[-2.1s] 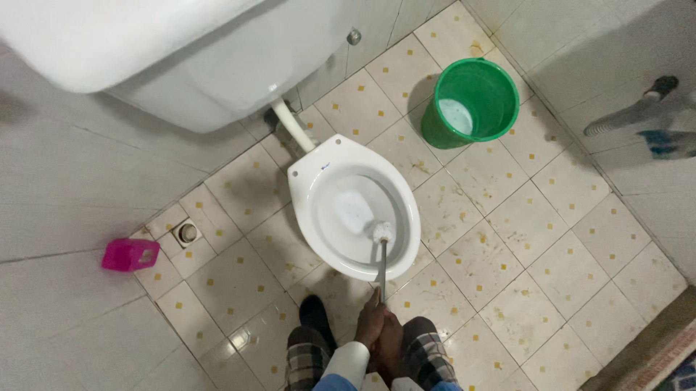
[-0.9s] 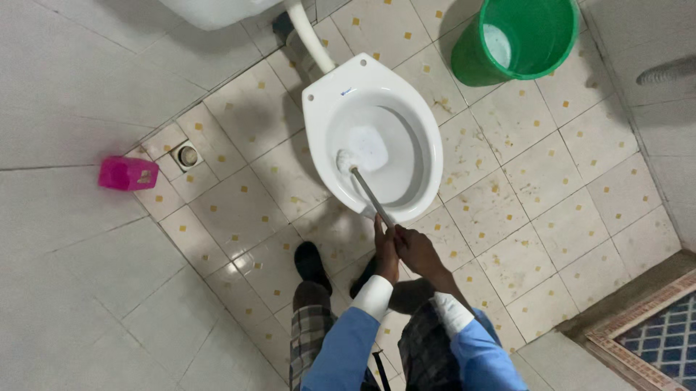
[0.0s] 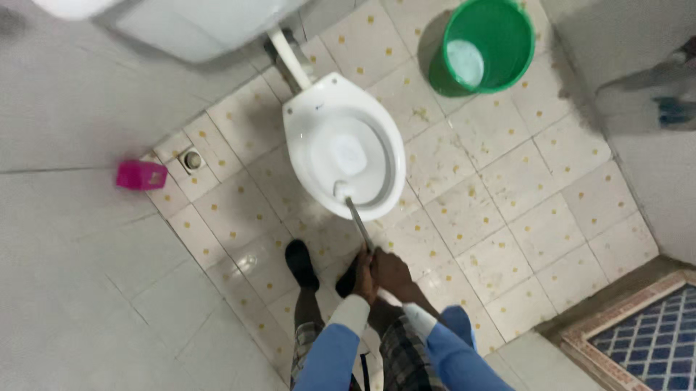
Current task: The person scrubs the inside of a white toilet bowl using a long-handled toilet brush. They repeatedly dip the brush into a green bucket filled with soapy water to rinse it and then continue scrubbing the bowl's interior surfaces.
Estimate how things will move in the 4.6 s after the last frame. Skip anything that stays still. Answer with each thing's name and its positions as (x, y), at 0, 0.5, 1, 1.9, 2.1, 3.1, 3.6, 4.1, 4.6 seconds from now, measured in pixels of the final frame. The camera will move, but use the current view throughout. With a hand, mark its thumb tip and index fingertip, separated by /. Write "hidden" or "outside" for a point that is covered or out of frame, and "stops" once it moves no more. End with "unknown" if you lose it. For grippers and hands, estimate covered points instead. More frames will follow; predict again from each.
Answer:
long-handled toilet brush: (363, 230) (393, 231) (409, 216) (366, 205) (367, 209) (438, 218) (457, 244) (455, 223) (455, 180)
left hand: (370, 250)/(366, 237) (410, 238)/(403, 221) (432, 225)/(421, 207) (384, 216)/(384, 211) (384, 221)/(387, 210) (455, 223)/(453, 223) (473, 255)/(473, 261) (481, 237)/(477, 252) (482, 203)/(481, 217)
right hand: (371, 259)/(378, 257) (397, 245)/(396, 242) (415, 241)/(406, 241) (374, 232)/(363, 235) (368, 238)/(359, 236) (443, 250)/(430, 236) (467, 283)/(448, 273) (488, 265)/(474, 260) (480, 229)/(466, 218)

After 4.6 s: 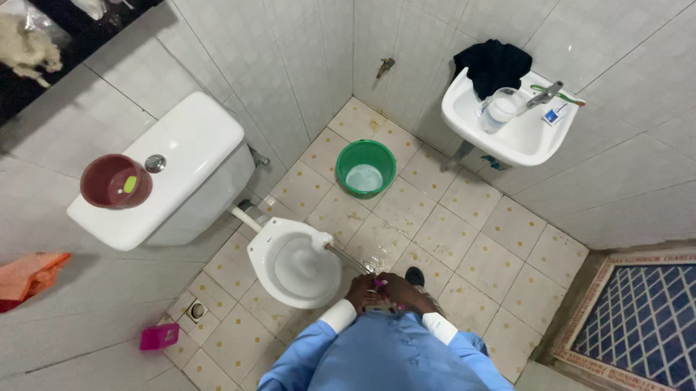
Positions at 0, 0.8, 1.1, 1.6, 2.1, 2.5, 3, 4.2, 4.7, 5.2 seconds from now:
long-handled toilet brush: (356, 264) (410, 216) (402, 212) (416, 203) (408, 192) (405, 194) (405, 194) (379, 258) (351, 267) (344, 268)
left hand: (375, 271)/(382, 280) (422, 218)/(425, 221) (422, 214)/(420, 217) (436, 212)/(436, 217) (426, 198)/(425, 200) (417, 196)/(414, 200) (420, 198)/(421, 200) (412, 236)/(416, 231) (381, 254)/(391, 250) (369, 259)/(380, 256)
right hand: (383, 287)/(374, 284) (427, 231)/(423, 229) (426, 226)/(422, 225) (441, 224)/(434, 222) (430, 211)/(427, 204) (423, 196)/(419, 198) (423, 197)/(422, 198) (409, 227)/(401, 229) (382, 252)/(371, 254) (375, 259)/(367, 259)

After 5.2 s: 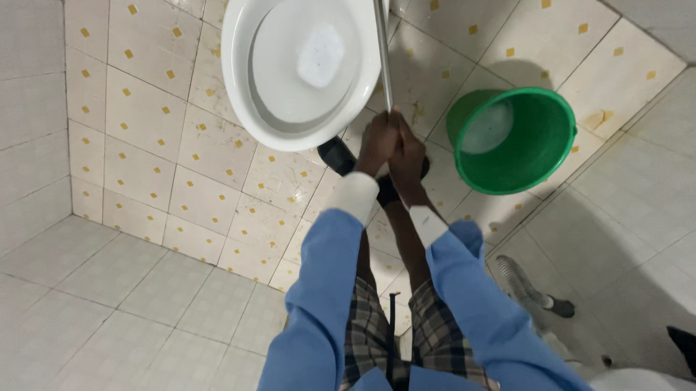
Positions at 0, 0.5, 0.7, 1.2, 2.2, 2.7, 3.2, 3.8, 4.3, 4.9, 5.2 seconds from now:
long-handled toilet brush: (386, 65) (403, 86) (403, 104) (421, 84) (421, 60) (405, 44) (392, 52) (381, 60) (369, 52) (350, 30) (389, 75)
left hand: (393, 115)/(395, 129) (400, 135)/(397, 148) (398, 167)/(397, 162) (414, 138)/(411, 132) (422, 103)/(412, 122) (411, 97)/(406, 98) (405, 110)/(400, 109) (394, 120)/(389, 122) (390, 114)/(387, 107) (384, 83)/(383, 89) (416, 129)/(412, 124)
right hand: (393, 131)/(396, 115) (396, 152)/(400, 136) (393, 171)/(393, 159) (406, 142)/(393, 136) (419, 107)/(404, 118) (409, 99)/(387, 107) (402, 115)/(385, 121) (383, 126)/(376, 115) (385, 113)/(373, 107) (382, 79)/(371, 95) (412, 117)/(400, 135)

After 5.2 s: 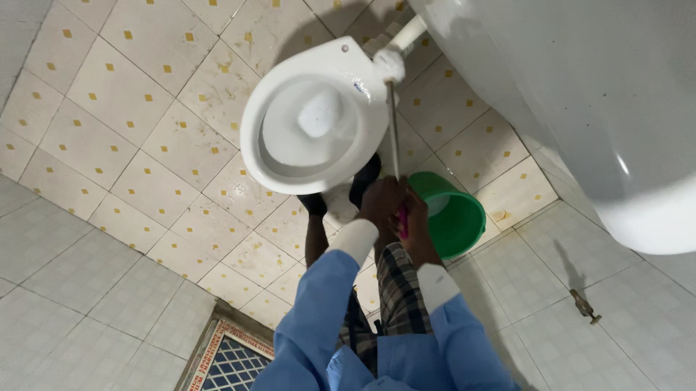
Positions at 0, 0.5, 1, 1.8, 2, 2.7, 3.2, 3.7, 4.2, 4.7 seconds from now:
long-handled toilet brush: (394, 143) (394, 147) (392, 154) (367, 183) (377, 154) (337, 178) (317, 190) (320, 197) (358, 192) (292, 195)
left hand: (402, 190)/(398, 184) (401, 186)/(391, 169) (390, 195)/(387, 172) (360, 215)/(359, 191) (365, 178)/(367, 158) (333, 210)/(330, 190) (324, 228)/(316, 208) (336, 234)/(326, 215) (363, 237)/(353, 215) (309, 228)/(299, 211)
right hand: (410, 186)/(398, 199) (407, 190)/(389, 192) (394, 202)/(378, 205) (354, 230)/(347, 217) (356, 204)/(352, 188) (330, 230)/(329, 215) (326, 246)/(320, 237) (336, 244)/(330, 234) (365, 253)/(367, 235) (314, 248)/(311, 233)

